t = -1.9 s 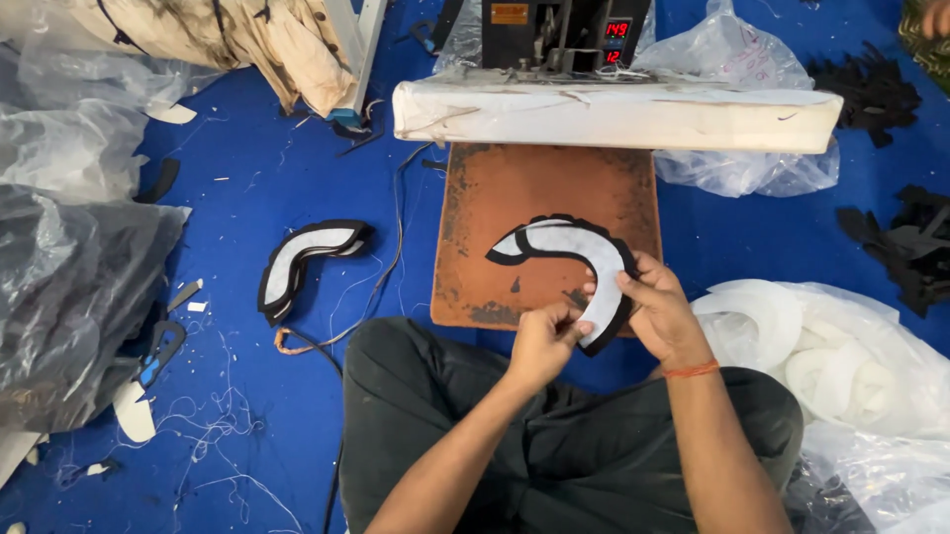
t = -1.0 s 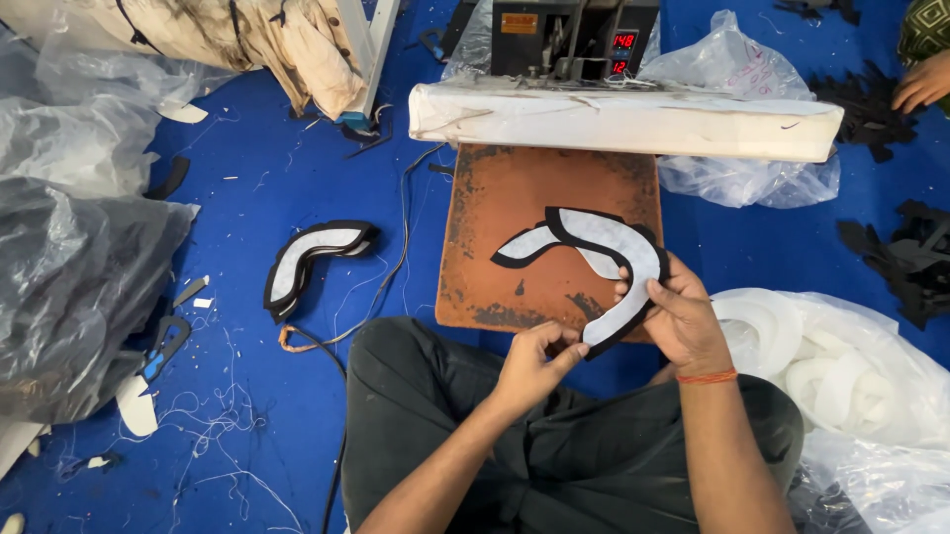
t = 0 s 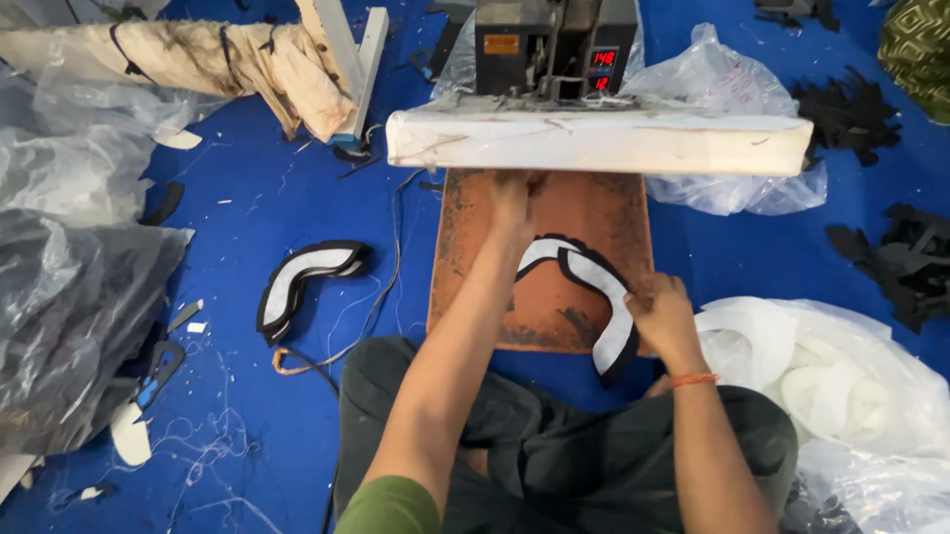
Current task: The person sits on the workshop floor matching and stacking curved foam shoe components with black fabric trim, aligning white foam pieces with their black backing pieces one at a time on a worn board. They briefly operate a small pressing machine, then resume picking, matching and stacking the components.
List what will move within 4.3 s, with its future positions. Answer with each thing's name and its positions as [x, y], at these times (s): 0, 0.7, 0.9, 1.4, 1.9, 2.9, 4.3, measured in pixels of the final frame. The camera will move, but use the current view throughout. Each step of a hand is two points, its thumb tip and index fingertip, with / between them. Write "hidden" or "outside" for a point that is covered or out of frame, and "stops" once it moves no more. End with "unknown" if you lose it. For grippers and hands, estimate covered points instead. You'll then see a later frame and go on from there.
curved black piece with white foam layer: [617, 294] [624, 294] [605, 277] stops
bunch of curved black and white foam pieces: hidden hidden [561, 251] [612, 262] [668, 273] [627, 269] [645, 284]
left hand: [531, 165]/[530, 154] [532, 199]/[534, 194] [556, 274]/[553, 268] [609, 335]/[613, 331] [559, 226]/[569, 240] [597, 317]/[605, 315] [614, 258]/[617, 265]
right hand: [630, 295]/[648, 279] [617, 304]/[632, 286] [616, 282]/[611, 281] [636, 271]/[627, 261] [674, 260]/[649, 247] [671, 249]/[613, 249] [685, 244]/[640, 233]

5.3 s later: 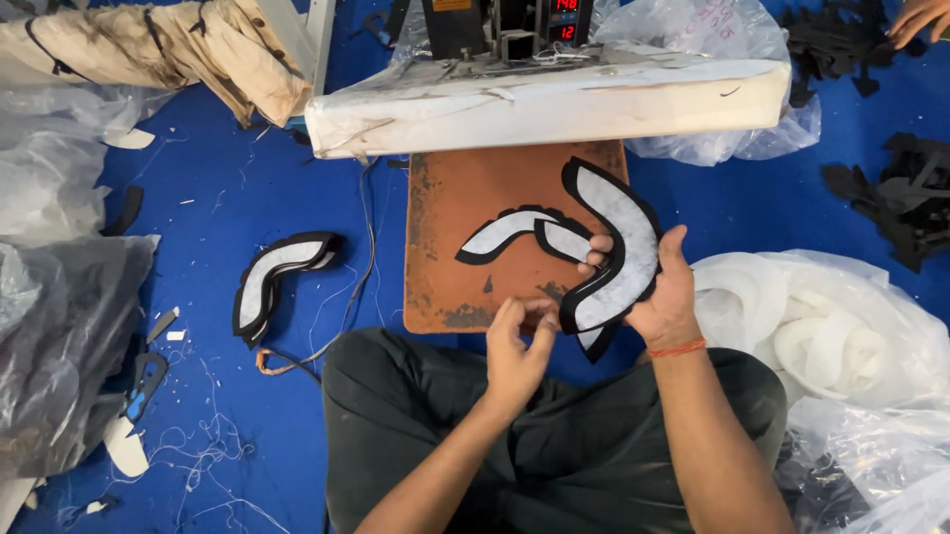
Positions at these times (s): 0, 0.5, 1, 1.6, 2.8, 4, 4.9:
curved black piece with white foam layer: [579, 249] [579, 249] [579, 249] [579, 249] [579, 249] [578, 260] [594, 265]
bunch of curved black and white foam pieces: [640, 249] [613, 245] [570, 261] [604, 249] [488, 349] [257, 266] [257, 266]
curved white foam strip: [638, 245] [610, 241] [564, 257] [547, 264] [493, 272] [493, 272] [520, 266]
curved black fabric backing piece: [643, 245] [615, 241] [568, 257] [552, 264] [500, 270] [500, 270] [525, 264]
left hand: [549, 316]/[546, 305] [609, 322]/[577, 270] [581, 326]/[548, 294] [535, 308]/[524, 301] [439, 374]/[432, 326] [470, 345]/[474, 318] [513, 327]/[523, 303]
right hand: [688, 226]/[608, 218] [660, 237]/[574, 236] [580, 252]/[538, 251] [596, 244]/[588, 232] [506, 353]/[490, 353] [587, 273]/[590, 265] [538, 347]/[550, 328]

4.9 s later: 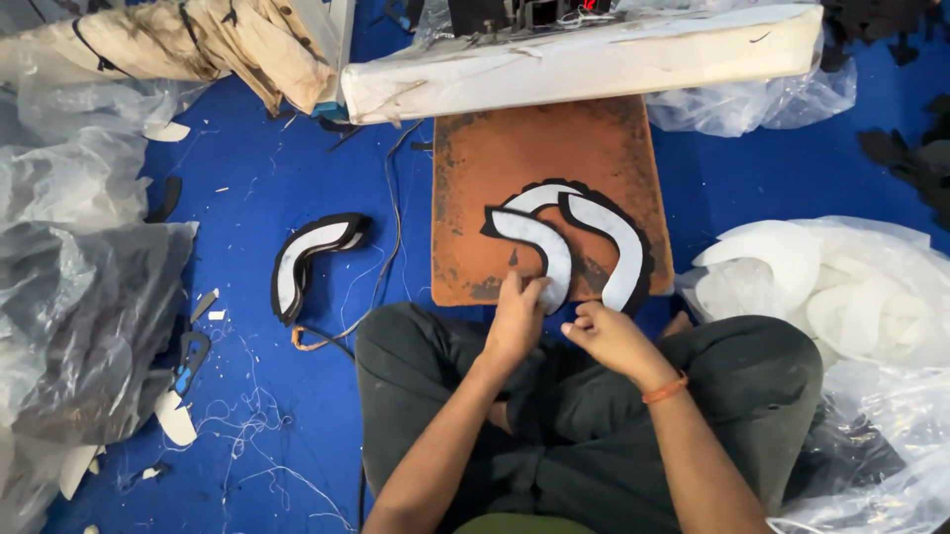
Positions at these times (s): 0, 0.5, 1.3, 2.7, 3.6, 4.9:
curved white foam strip: [551, 243] [542, 264] [564, 287] [271, 303] [526, 319] [516, 302]
curved black fabric backing piece: [555, 243] [552, 266] [575, 284] [514, 250] stops
left hand: [542, 308]/[552, 283] [541, 294]/[537, 277] [559, 337]/[559, 321] [254, 288]/[261, 278] [543, 360]/[544, 334] [498, 337]/[480, 313]
right hand: [567, 328]/[578, 309] [573, 324]/[566, 316] [579, 341]/[577, 326] [611, 277]/[619, 262] [574, 314]/[570, 314] [604, 301]/[604, 295]

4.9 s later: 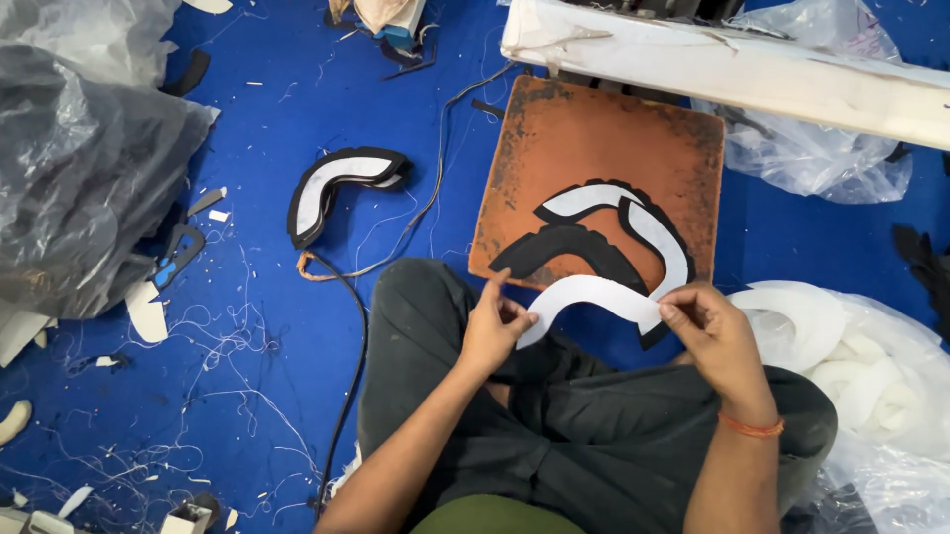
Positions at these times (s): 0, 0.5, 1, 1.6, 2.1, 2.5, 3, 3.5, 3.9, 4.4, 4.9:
curved white foam strip: [586, 288] [580, 255] [574, 239] stops
left hand: [535, 318]/[521, 290] [527, 262]/[523, 250] [535, 234]/[532, 229] [533, 240]/[532, 233] [538, 243]/[533, 236] [543, 235]/[536, 232] [544, 232]/[541, 225] [542, 230]/[540, 225] [538, 233]/[537, 229] [552, 237]/[543, 232] [550, 237]/[541, 232]
right hand: [662, 310]/[661, 305] [660, 280]/[657, 269] [635, 269]/[639, 270] [634, 270]/[640, 272] [637, 268]/[643, 272] [641, 268]/[648, 268] [641, 269]/[644, 265] [642, 269]/[644, 267] [637, 271]/[643, 270] stops

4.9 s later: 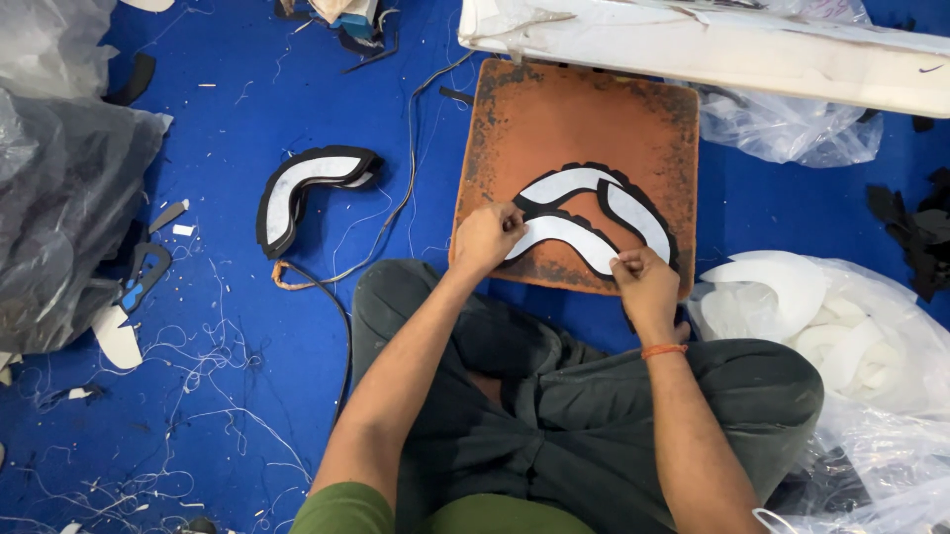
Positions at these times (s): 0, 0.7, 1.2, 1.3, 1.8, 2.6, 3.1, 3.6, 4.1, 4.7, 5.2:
curved white foam strip: [555, 227] [556, 228] [558, 228] [558, 229] [564, 230] [572, 225] [575, 225] [568, 225] [588, 218] [568, 213] [581, 219]
left hand: [526, 229]/[516, 224] [507, 234]/[507, 219] [506, 236]/[505, 230] [506, 236]/[504, 230] [516, 228]/[517, 219] [549, 227]/[540, 223] [550, 228]/[541, 218] [573, 262]/[580, 240] [542, 265]/[529, 215] [505, 281]/[498, 234] [514, 269]/[511, 244]
right hand: [613, 260]/[622, 257] [610, 260]/[621, 261] [611, 260]/[622, 261] [611, 260]/[621, 262] [610, 262]/[620, 264] [609, 263]/[620, 265] [610, 262]/[620, 265] [613, 264]/[621, 266] [619, 270]/[629, 252] [568, 303]/[600, 244] [670, 270]/[695, 262]

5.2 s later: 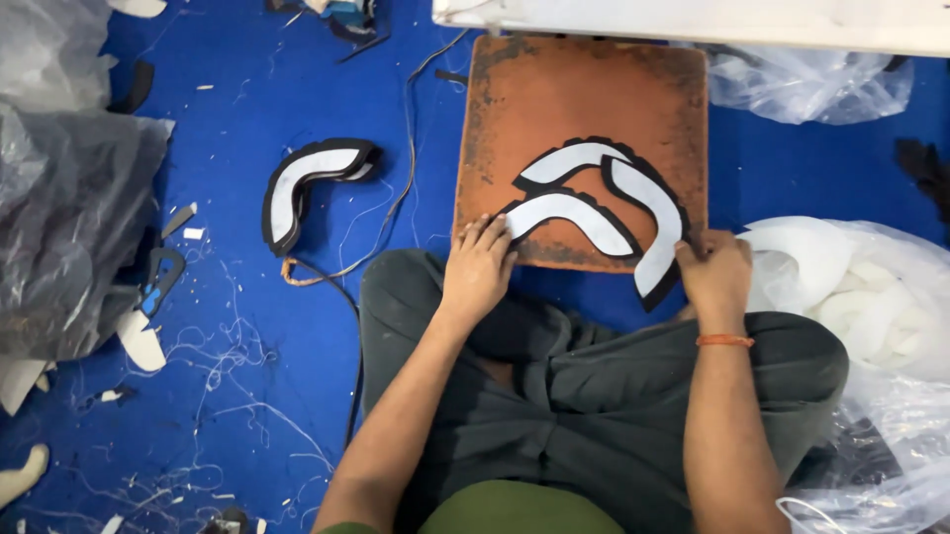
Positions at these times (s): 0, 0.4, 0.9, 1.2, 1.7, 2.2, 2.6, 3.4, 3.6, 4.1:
curved black piece with white foam layer: [667, 214] [658, 210] [663, 210] [664, 215] [664, 197] [631, 287] [634, 320] [592, 203] [627, 189] [644, 225]
left hand: [512, 256]/[507, 230] [532, 232]/[519, 201] [515, 226]/[510, 206] [491, 215]/[490, 207] [547, 196]/[540, 181] [600, 233]/[594, 223] [600, 227]/[617, 230] [472, 184]/[477, 180] [505, 208]/[491, 190] [616, 297]/[615, 263]
right hand: [677, 243]/[704, 233] [647, 239]/[687, 231] [650, 239]/[689, 225] [656, 238]/[698, 224] [670, 234]/[672, 236] [644, 250]/[633, 240] [649, 273]/[638, 262] [602, 313]/[584, 272] [616, 288]/[608, 252] [624, 282]/[629, 261]

